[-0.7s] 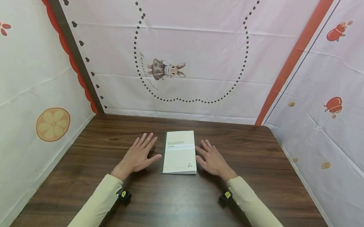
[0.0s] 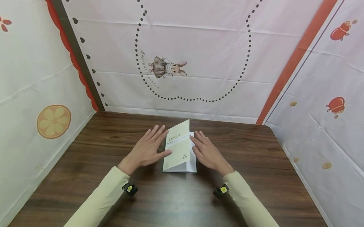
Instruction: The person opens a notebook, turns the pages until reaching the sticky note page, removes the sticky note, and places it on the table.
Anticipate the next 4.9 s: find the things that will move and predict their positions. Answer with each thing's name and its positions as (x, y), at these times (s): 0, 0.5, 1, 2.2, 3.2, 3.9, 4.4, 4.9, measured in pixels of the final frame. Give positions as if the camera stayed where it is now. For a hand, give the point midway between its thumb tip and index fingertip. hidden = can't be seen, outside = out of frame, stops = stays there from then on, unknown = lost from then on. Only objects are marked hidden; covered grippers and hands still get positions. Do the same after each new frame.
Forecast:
cream-covered notebook: (179, 150) (178, 152) (178, 152) (164, 151) stops
right hand: (189, 142) (179, 142) (176, 143) (184, 161) (188, 160) stops

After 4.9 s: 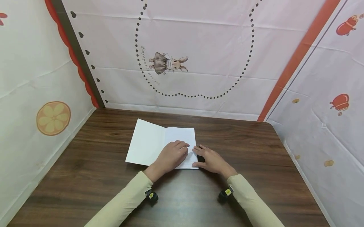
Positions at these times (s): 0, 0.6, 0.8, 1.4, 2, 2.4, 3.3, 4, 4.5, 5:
left hand: (184, 152) (143, 149) (137, 154) (135, 157) (134, 159) (135, 159) (187, 160) (187, 156) (163, 148) (136, 154)

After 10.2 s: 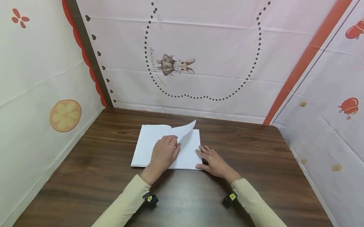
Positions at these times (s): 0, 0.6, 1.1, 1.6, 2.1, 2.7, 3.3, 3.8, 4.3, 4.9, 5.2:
left hand: (176, 144) (145, 149) (140, 156) (144, 152) (142, 159) unknown

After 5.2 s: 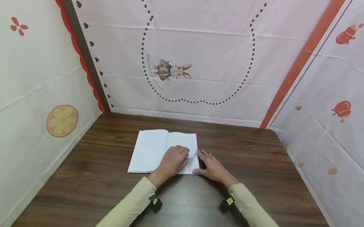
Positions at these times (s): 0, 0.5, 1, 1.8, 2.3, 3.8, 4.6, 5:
left hand: (185, 156) (166, 151) (141, 157) (136, 164) (141, 162) stops

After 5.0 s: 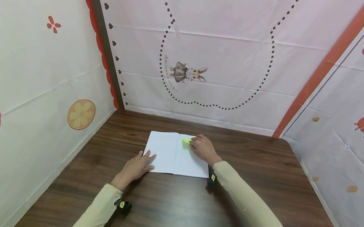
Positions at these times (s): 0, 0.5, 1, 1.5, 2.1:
neon green sticky note: (188, 142) (197, 134) (221, 144) (223, 150) (223, 152)
right hand: (188, 144) (196, 137) (221, 146) (224, 155) (219, 155)

